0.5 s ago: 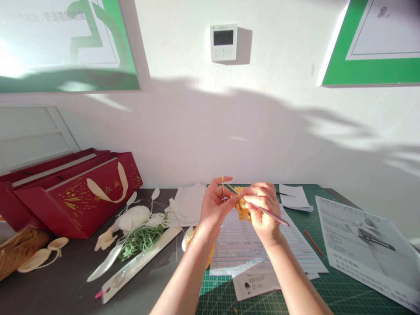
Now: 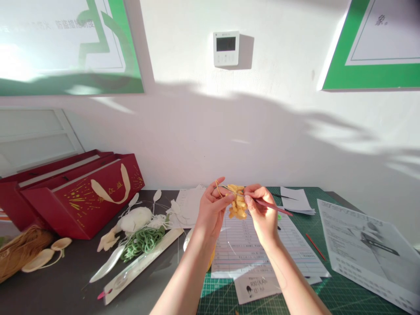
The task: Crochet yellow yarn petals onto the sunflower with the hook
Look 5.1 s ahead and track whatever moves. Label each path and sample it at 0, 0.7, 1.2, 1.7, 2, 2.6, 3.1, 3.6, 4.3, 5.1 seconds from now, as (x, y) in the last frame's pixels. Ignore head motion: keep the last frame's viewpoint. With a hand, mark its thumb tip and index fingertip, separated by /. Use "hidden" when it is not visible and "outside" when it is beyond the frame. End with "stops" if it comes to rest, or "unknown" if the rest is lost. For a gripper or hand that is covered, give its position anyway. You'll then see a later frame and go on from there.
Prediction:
yellow crochet sunflower: (238, 202) (237, 203) (239, 210) (238, 203) (242, 208) (245, 209) (240, 215) (237, 214) (240, 209) (236, 204)
pink crochet hook: (266, 204) (271, 200) (261, 194) (262, 225) (269, 201) (272, 206) (273, 194) (262, 192) (264, 195) (258, 217)
left hand: (237, 195)/(224, 179) (240, 196)/(226, 174) (240, 199)/(230, 179) (239, 198)/(231, 180) (240, 202)/(231, 177) (241, 201)/(236, 182) (233, 193)/(235, 183) (237, 198)/(235, 187) (240, 199)/(231, 177) (240, 198)/(230, 178)
right hand: (247, 197)/(250, 201) (255, 198)/(251, 199) (253, 190)/(251, 199) (244, 204)/(243, 206) (250, 199)/(246, 200) (252, 200)/(247, 200) (261, 193)/(260, 196) (257, 190)/(252, 197) (250, 193)/(247, 194) (242, 202)/(242, 202)

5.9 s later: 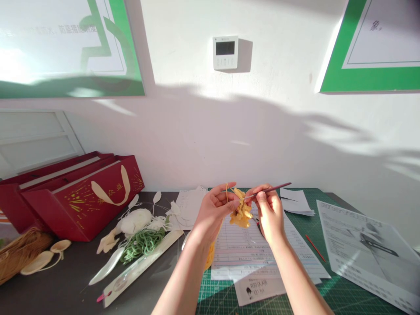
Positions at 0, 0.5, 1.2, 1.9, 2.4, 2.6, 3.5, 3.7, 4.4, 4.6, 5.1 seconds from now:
pink crochet hook: (266, 191) (270, 191) (264, 209) (263, 216) (257, 219) (272, 203) (263, 219) (269, 202) (273, 194) (274, 194) (268, 193)
left hand: (242, 201)/(236, 184) (242, 201)/(235, 185) (238, 199)/(230, 183) (236, 199)/(228, 183) (240, 197)/(229, 182) (239, 197)/(231, 184) (240, 200)/(236, 187) (238, 200)/(234, 186) (238, 201)/(234, 196) (238, 201)/(234, 200) (235, 199)/(228, 204)
right hand: (258, 190)/(255, 195) (260, 191)/(258, 195) (246, 205)/(245, 204) (242, 205)/(242, 209) (242, 205)/(239, 204) (255, 199)/(253, 199) (245, 203)/(244, 203) (252, 197)/(250, 198) (260, 193)/(258, 196) (259, 193)/(257, 197) (259, 192)/(255, 199)

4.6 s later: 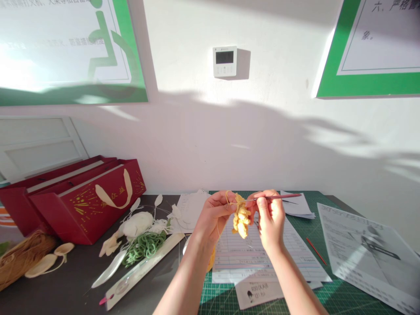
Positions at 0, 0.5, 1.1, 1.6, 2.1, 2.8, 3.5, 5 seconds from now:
pink crochet hook: (274, 197) (268, 196) (259, 202) (256, 217) (265, 199) (272, 194) (268, 218) (263, 200)
left hand: (238, 204)/(234, 203) (235, 202)/(228, 207) (240, 204)/(226, 199) (240, 202)/(228, 185) stops
right hand: (259, 196)/(257, 200) (259, 194)/(255, 202) (242, 200)/(241, 201) (241, 207)/(237, 205) (252, 197)/(251, 199) (262, 195)/(259, 197) (251, 208)/(244, 209) (251, 194)/(253, 204)

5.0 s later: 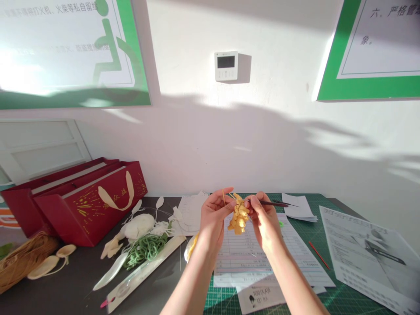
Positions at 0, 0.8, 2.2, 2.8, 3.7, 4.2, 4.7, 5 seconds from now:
pink crochet hook: (265, 203) (275, 204) (266, 201) (260, 200) (257, 200) (255, 199) (260, 195) (260, 195)
yellow yarn ball: (195, 245) (195, 245) (195, 245) (195, 245) (195, 245) (195, 245) (205, 237) (201, 229)
left hand: (238, 202)/(232, 189) (236, 202)/(232, 189) (237, 200)/(236, 199) (234, 197)/(235, 196) (231, 197)/(234, 196) (233, 202)/(234, 199) (220, 196)/(218, 192) (203, 188)/(202, 185)
right hand: (253, 196)/(255, 207) (259, 200)/(258, 202) (254, 197)/(254, 206) (246, 198)/(244, 201) (246, 196)/(243, 197) (246, 195)/(242, 196) (255, 192)/(251, 191) unknown

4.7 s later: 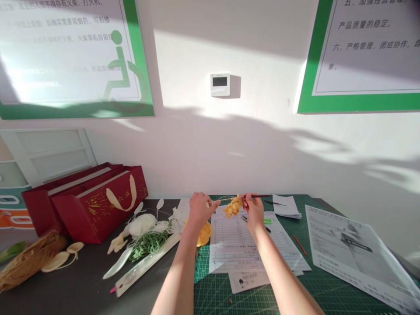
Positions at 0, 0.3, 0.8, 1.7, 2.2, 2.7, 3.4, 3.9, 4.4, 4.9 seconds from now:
yellow crochet sunflower: (234, 207) (234, 207) (233, 209) (232, 212) (230, 213) (225, 209) (220, 205) (223, 208) (225, 206) (226, 213)
pink crochet hook: (252, 196) (252, 196) (252, 195) (246, 198) (244, 208) (242, 209) (264, 195) (239, 218) hidden hidden
left hand: (216, 197)/(215, 194) (200, 190)/(200, 187) (234, 205)/(219, 183) (233, 205)/(234, 199) (232, 207)/(231, 202) (225, 203)/(223, 199) (219, 199)/(219, 197) (222, 199)/(222, 197) (223, 198)/(223, 196) (225, 200)/(227, 199)

